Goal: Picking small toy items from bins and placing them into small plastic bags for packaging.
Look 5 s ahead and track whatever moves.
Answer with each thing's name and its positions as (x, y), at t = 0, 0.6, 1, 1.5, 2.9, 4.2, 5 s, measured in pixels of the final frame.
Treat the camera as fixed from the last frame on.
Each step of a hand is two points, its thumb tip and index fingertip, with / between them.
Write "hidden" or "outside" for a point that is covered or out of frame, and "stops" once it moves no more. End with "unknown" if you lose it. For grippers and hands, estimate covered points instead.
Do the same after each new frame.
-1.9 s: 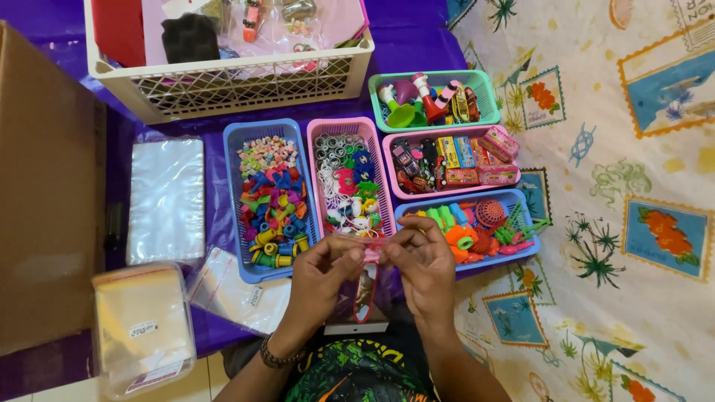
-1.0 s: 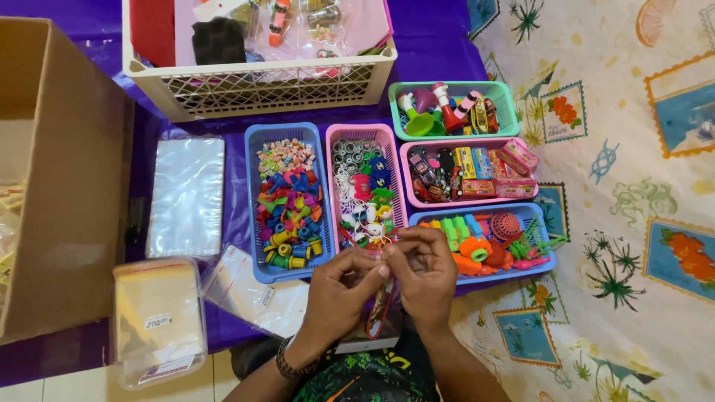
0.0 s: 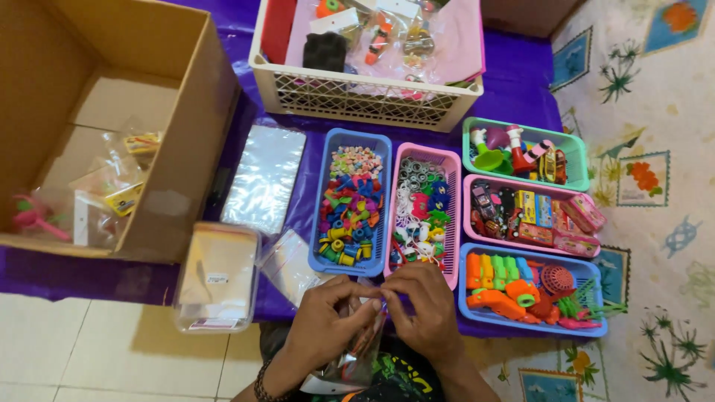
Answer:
clear bag with red toy skateboard: (351, 348) (345, 329) (352, 282) (338, 271) (388, 291) (413, 307) (441, 314)
left hand: (376, 303)/(379, 294) (369, 283)/(371, 276) (340, 252)/(347, 246) (326, 242)/(331, 231) (368, 252)/(379, 242) (379, 284)/(388, 279) (393, 346)/(407, 304)
right hand: (384, 289)/(386, 286) (461, 251)/(456, 252) (432, 299)/(425, 299) (384, 337)/(372, 332) (410, 247)/(405, 245) (448, 282)/(452, 288) (524, 310)/(497, 300)

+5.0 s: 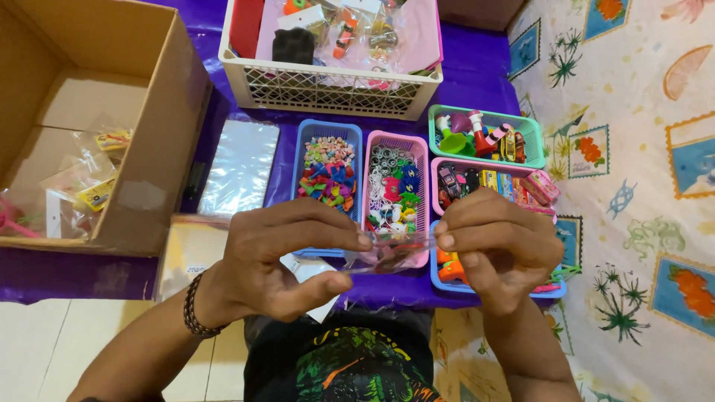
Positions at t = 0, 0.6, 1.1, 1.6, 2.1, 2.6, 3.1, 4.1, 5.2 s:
clear bag with red toy skateboard: (394, 255) (389, 256) (363, 294) (357, 287) (349, 277) (296, 246) (167, 156) (49, 169) (95, 158)
left hand: (351, 278)/(365, 248) (353, 249)/(343, 230) (365, 296)/(363, 281) (344, 251)/(348, 255) (315, 245)/(331, 240) (277, 236)/(284, 232) (299, 274)/(295, 252) (303, 275)/(300, 253) (318, 303)/(319, 295)
right hand: (464, 246)/(445, 243) (428, 227)/(457, 209) (365, 287)/(380, 265) (415, 247)/(414, 216) (366, 232)/(356, 239) (304, 256)/(304, 241) (180, 164)/(179, 161) (115, 146)/(73, 161) (338, 311)/(326, 301)

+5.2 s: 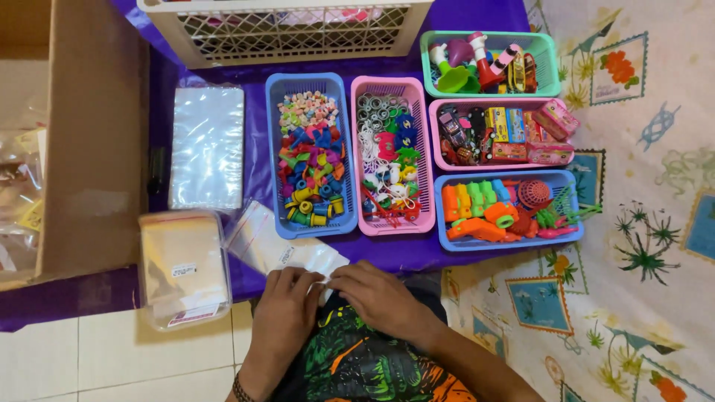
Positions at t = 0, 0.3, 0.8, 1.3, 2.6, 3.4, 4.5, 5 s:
clear bag with white header: (286, 255) (290, 250) (296, 255) (410, 272) (384, 223) (344, 237) (360, 250) (374, 249)
left hand: (320, 287)/(320, 277) (330, 290)/(325, 273) (328, 290)/(329, 266) (328, 282)/(329, 263) (352, 259)/(360, 215) (361, 238)/(367, 233) (366, 242)/(383, 225) (376, 245)/(388, 225)
right hand: (342, 292)/(329, 285) (337, 275)/(331, 273) (357, 277)/(354, 280) (421, 256)/(418, 250) (414, 251)/(415, 251) (433, 261)/(435, 255) (422, 277)/(398, 258) (414, 260)/(412, 243)

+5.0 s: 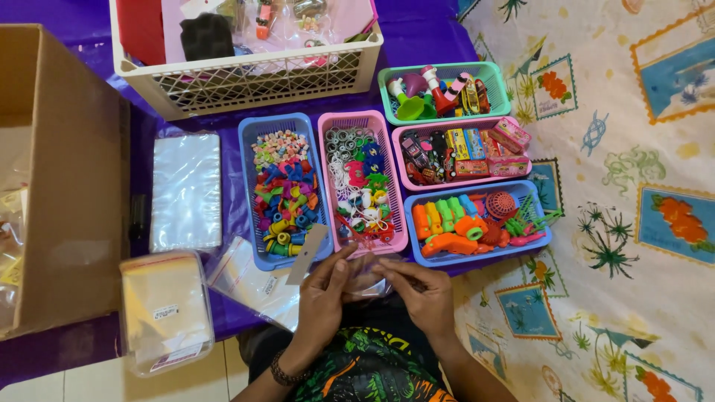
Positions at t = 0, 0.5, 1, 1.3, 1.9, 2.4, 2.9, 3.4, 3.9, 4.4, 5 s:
clear bag with white header: (344, 268) (346, 257) (359, 240) (352, 238) (396, 236) (393, 242) (390, 239) (375, 232) (336, 214) (348, 212) (369, 225)
small pink toy box: (507, 166) (507, 166) (507, 166) (507, 166) (507, 166) (515, 165) (502, 174) (462, 252) (424, 252) (435, 251) (421, 248)
left hand: (344, 263)/(357, 244) (351, 266)/(350, 225) (350, 228)/(366, 197) (336, 228)/(355, 200) (369, 206)/(388, 193) (369, 211)/(390, 199) (367, 209)/(387, 195) (358, 213)/(365, 190) (386, 232)/(372, 186) (382, 219)/(401, 210) (397, 229)/(409, 200)
right hand: (383, 275)/(381, 259) (385, 279)/(392, 258) (405, 295)/(392, 260) (400, 314)/(392, 265) (450, 291)/(446, 256) (528, 168)/(538, 146) (507, 182)/(517, 175) (470, 269)/(486, 245) (434, 269)/(443, 240) (446, 268)/(458, 243) (424, 271)/(443, 247)

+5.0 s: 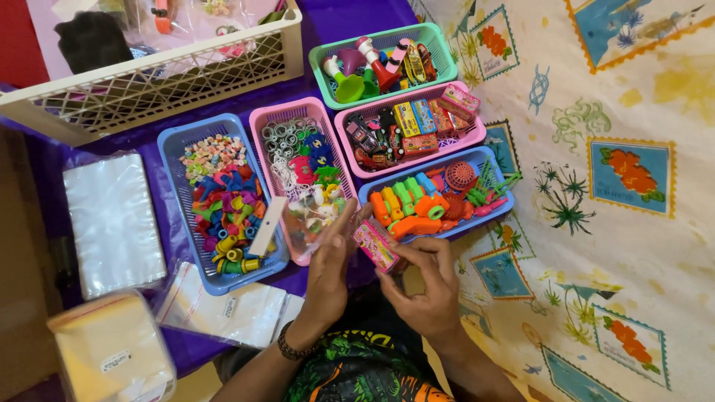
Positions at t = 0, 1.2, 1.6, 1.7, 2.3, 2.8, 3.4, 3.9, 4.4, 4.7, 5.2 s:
clear bag with white header: (311, 237) (329, 225) (316, 216) (330, 228) (325, 214) (329, 212) (329, 206) (340, 199) (328, 208) (329, 205) (349, 220)
small pink toy box: (378, 245) (381, 238) (375, 234) (374, 235) (373, 230) (376, 239) (377, 232) (369, 226) (364, 232) (360, 234) (355, 226)
left hand: (339, 238)/(353, 199) (371, 242)/(377, 211) (357, 242)/(366, 204) (359, 242)/(364, 205) (345, 232)/(352, 197) (335, 225)/(353, 207) (366, 241)/(356, 206) (376, 255)/(378, 226) (344, 234)/(338, 195) (352, 236)/(327, 189) (367, 268)/(357, 241)
right hand: (383, 270)/(396, 244) (388, 255)/(400, 237) (384, 254)/(393, 235) (382, 251)/(401, 233) (378, 251)/(396, 238) (388, 256)/(404, 237) (392, 247)/(401, 229) (383, 248)/(394, 231) (374, 256)/(392, 234) (379, 265)/(394, 223) (375, 250)/(391, 217)

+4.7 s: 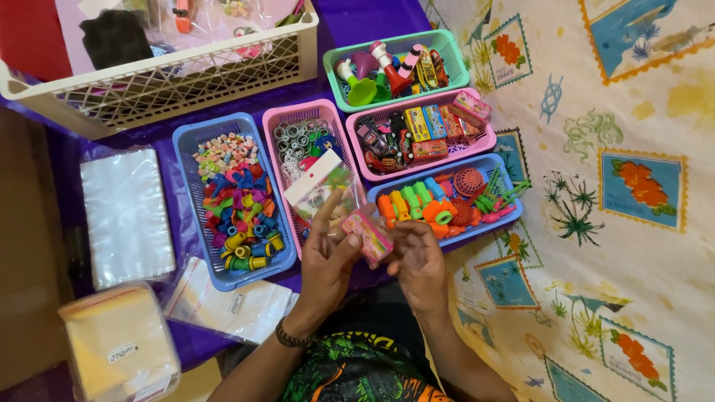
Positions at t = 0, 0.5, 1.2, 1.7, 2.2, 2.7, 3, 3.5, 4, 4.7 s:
clear bag with white header: (338, 205) (356, 221) (307, 220) (298, 226) (290, 235) (253, 317) (256, 331) (257, 294) (266, 301) (273, 309)
small pink toy box: (368, 236) (362, 228) (309, 220) (297, 226) (292, 234) (254, 318) (256, 328) (256, 293) (264, 303) (272, 310)
left hand: (360, 236)/(337, 190) (373, 269)/(364, 243) (297, 234)/(301, 208) (296, 248)/(294, 211) (267, 258)/(255, 213) (229, 320)/(227, 316) (225, 320)/(232, 301) (219, 304)/(226, 296) (233, 304)/(242, 250) (240, 300)/(252, 263)
right hand: (386, 267)/(401, 226) (381, 251)/(399, 220) (407, 220)/(399, 173) (357, 219)/(370, 190) (322, 238)/(331, 225) (269, 268)/(271, 251) (251, 273)/(254, 251) (272, 247)/(273, 247) (275, 257)/(279, 258) (271, 262)/(272, 262)

